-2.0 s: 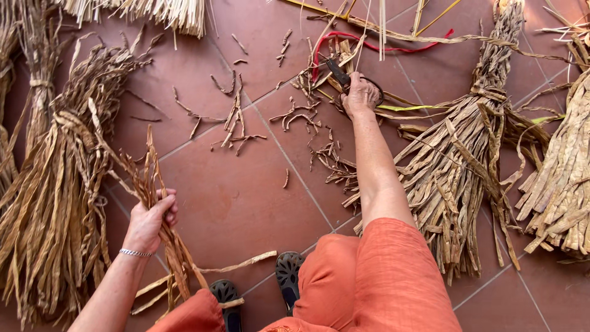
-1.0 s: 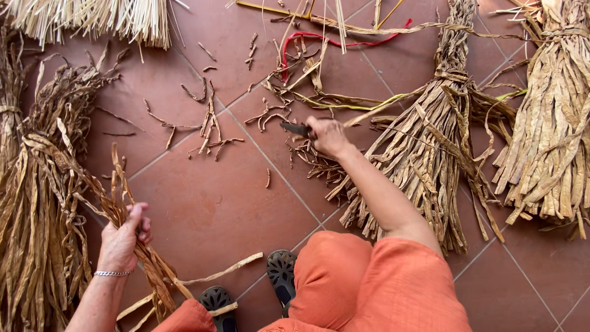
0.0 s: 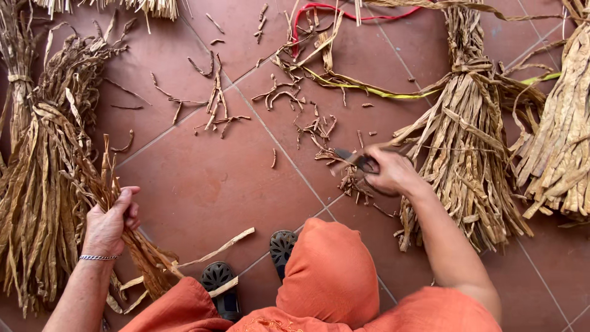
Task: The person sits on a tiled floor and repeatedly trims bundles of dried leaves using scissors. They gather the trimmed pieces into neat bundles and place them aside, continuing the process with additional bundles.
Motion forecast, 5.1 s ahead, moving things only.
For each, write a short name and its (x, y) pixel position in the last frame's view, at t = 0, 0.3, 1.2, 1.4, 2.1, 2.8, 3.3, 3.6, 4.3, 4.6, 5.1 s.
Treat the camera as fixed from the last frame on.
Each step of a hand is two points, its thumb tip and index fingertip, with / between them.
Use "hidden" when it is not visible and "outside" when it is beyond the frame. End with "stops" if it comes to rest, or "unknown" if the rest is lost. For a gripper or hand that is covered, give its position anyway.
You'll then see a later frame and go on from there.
black scissors: (358, 162) (285, 80) (220, 181) (213, 206) (208, 173) (200, 147) (179, 115) (180, 100) (255, 176) stops
small bunch of dried leaves: (124, 226) (128, 233) (183, 202) (177, 201) (157, 214) (161, 200) (145, 196) (31, 218) outside (53, 129) (137, 75)
long tied bundle of dried leaves: (461, 129) (425, 126) stops
left hand: (127, 191)/(136, 192) (134, 203)/(141, 203) (189, 164)/(204, 163) (186, 165)/(199, 161) (179, 171)/(182, 171) (178, 160)/(175, 151) (168, 152)/(162, 143) (39, 148)/(64, 146) outside/(5, 121) (118, 112)/(89, 88) (197, 178)/(145, 127)
right hand: (367, 180)/(366, 158) (281, 95)/(289, 79) (233, 179)/(224, 172) (226, 200)/(217, 196) (210, 171)/(212, 163) (198, 147)/(198, 109) (166, 107)/(198, 86) (167, 91)/(205, 84) (227, 163)/(207, 116) (168, 187)/(153, 152) (139, 142)/(131, 135)

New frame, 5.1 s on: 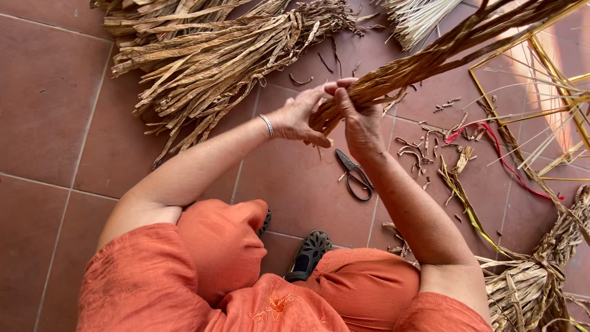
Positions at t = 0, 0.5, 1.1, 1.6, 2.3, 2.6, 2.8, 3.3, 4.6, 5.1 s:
small bunch of dried leaves: (415, 66) (382, 87) (281, 135) (211, 181) (216, 178) stops
large bundle of dried leaves: (235, 65) (235, 65) (235, 65) (235, 65) (213, 28) (226, 38) (235, 72) (253, 72) (248, 90) (248, 99)
dried leaf tie strand: (295, 24) (295, 24) (295, 24) (295, 24) (295, 24) (297, 37) (310, 82) (309, 91) (320, 97) (349, 96)
left hand: (327, 145)/(337, 85) (328, 144)/(329, 114) (246, 166)/(241, 158) (196, 220)/(182, 189) (243, 113)/(228, 49) (219, 90)/(226, 64) (219, 114)/(230, 99) (255, 122)/(242, 108) (281, 136)/(301, 118) (294, 136)/(301, 119)
right hand: (341, 92)/(340, 83) (308, 112)/(308, 104) (307, 115)/(301, 114) (295, 139)/(295, 136) (330, 145)/(327, 147) (324, 144)/(323, 148) (325, 116)/(324, 116) (307, 98)/(317, 98) (322, 102)/(327, 103) (349, 98)/(348, 90)

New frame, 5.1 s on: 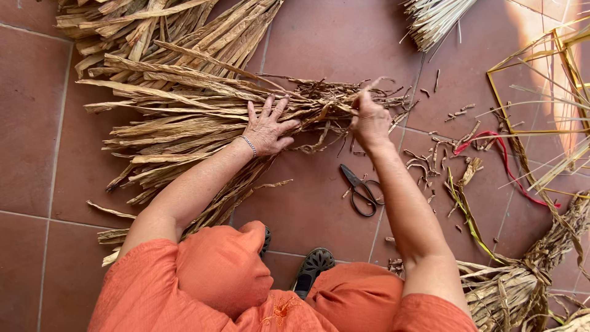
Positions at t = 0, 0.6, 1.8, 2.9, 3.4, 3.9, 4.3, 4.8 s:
large bundle of dried leaves: (244, 115) (246, 119) (238, 115) (252, 88) (250, 96) (247, 102) (241, 112) (241, 112)
small bunch of dried leaves: hidden hidden hidden hidden hidden hidden (260, 98) (316, 151)
dried leaf tie strand: (355, 101) (324, 122) (329, 103) (370, 104) (385, 129) (366, 144) (374, 141) (374, 141)
left hand: (293, 142)/(300, 122) (319, 112)/(326, 100) (323, 105)/(325, 38) (266, 119)/(251, 54) (257, 131)/(230, 75) (230, 113)/(231, 105) (244, 120)/(244, 103) (305, 177)/(295, 140)
right hand: (354, 103)/(354, 94) (325, 122)/(329, 122) (313, 98)/(323, 80) (385, 133)/(378, 124) (415, 100)/(418, 97) (372, 126)/(374, 125) (311, 149)/(308, 143) (308, 130)/(297, 139)

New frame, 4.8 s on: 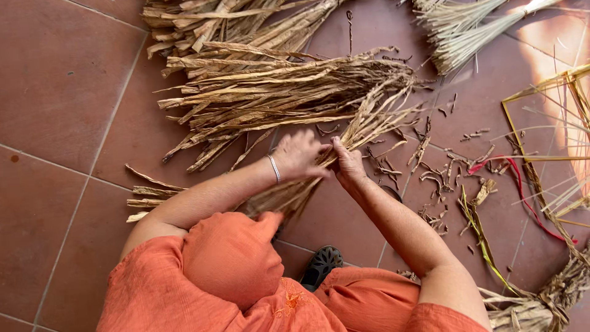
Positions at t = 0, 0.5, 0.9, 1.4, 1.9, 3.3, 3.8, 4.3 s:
small bunch of dried leaves: (161, 196) (161, 196) (218, 183) (216, 190) (199, 202) (243, 182) stops
small bunch of dried leaves: (336, 152) (340, 149) (383, 143) (441, 135) (516, 135) (432, 106) (384, 109) (409, 105)
left hand: (323, 176)/(318, 142) (305, 148)/(306, 140) (264, 188)/(248, 159) (228, 196)/(227, 182) (218, 208)/(205, 194) (380, 128)/(381, 110) (360, 154)/(368, 130) (359, 157)/(368, 113)
right hand: (332, 130)/(321, 138) (340, 129)/(332, 131) (377, 121)/(377, 124) (448, 102)/(446, 108) (541, 112)/(533, 108) (403, 107)/(417, 91) (354, 129)/(367, 105) (369, 117)/(369, 107)

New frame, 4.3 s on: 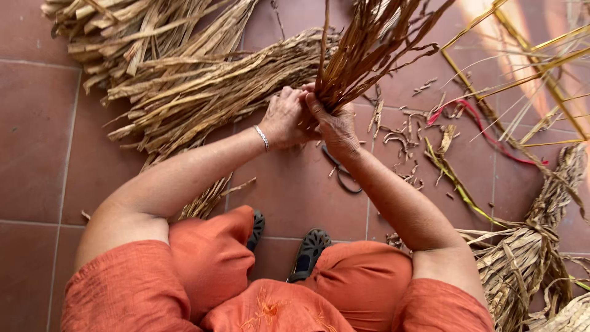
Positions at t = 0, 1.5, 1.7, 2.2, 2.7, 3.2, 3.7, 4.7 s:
black scissors: (343, 172) (343, 172) (343, 172) (343, 172) (343, 163) (345, 155) (363, 121) (373, 118)
small bunch of dried leaves: (346, 74) (348, 101) (331, 104) (294, 79) (287, 72) (285, 66) (291, 68) (295, 65)
left hand: (318, 136)/(314, 92) (335, 117)/(333, 121) (329, 107)/(320, 120) (311, 91)/(304, 93) (305, 83)/(297, 83) (303, 77)/(299, 78) (310, 81)/(308, 76) (310, 86)/(305, 83)
right hand: (310, 95)/(308, 85) (412, 58)/(398, 56) (436, 66)/(434, 58) (377, 124)/(378, 133) (333, 174)/(338, 155) (331, 162)/(337, 147) (351, 115)/(340, 110) (361, 112)/(350, 105)

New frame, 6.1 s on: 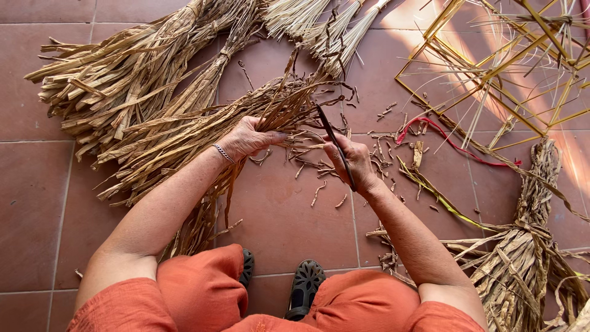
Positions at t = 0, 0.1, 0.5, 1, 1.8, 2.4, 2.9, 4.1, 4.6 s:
black scissors: (336, 148) (336, 145) (334, 144) (334, 143) (345, 134) (361, 132) (364, 130) (349, 147) (352, 144)
small bunch of dried leaves: (265, 120) (265, 121) (266, 120) (267, 122) (275, 125) (270, 130) (268, 129) (274, 139) (275, 138)
left hand: (283, 137)/(280, 137) (283, 138)/(280, 138) (282, 137)/(279, 139) (282, 132)/(276, 143) (287, 136)/(276, 148) (282, 136)/(276, 157) (279, 135)/(274, 156) (287, 144)/(265, 157) (285, 140)/(265, 156)
right hand: (326, 144)/(327, 133) (325, 145)/(331, 126) (323, 143)/(328, 127) (327, 141)/(327, 129) (334, 133)/(338, 123) (352, 126)/(343, 119) (356, 125)/(349, 124) (334, 142)/(332, 135) (338, 135)/(335, 139)

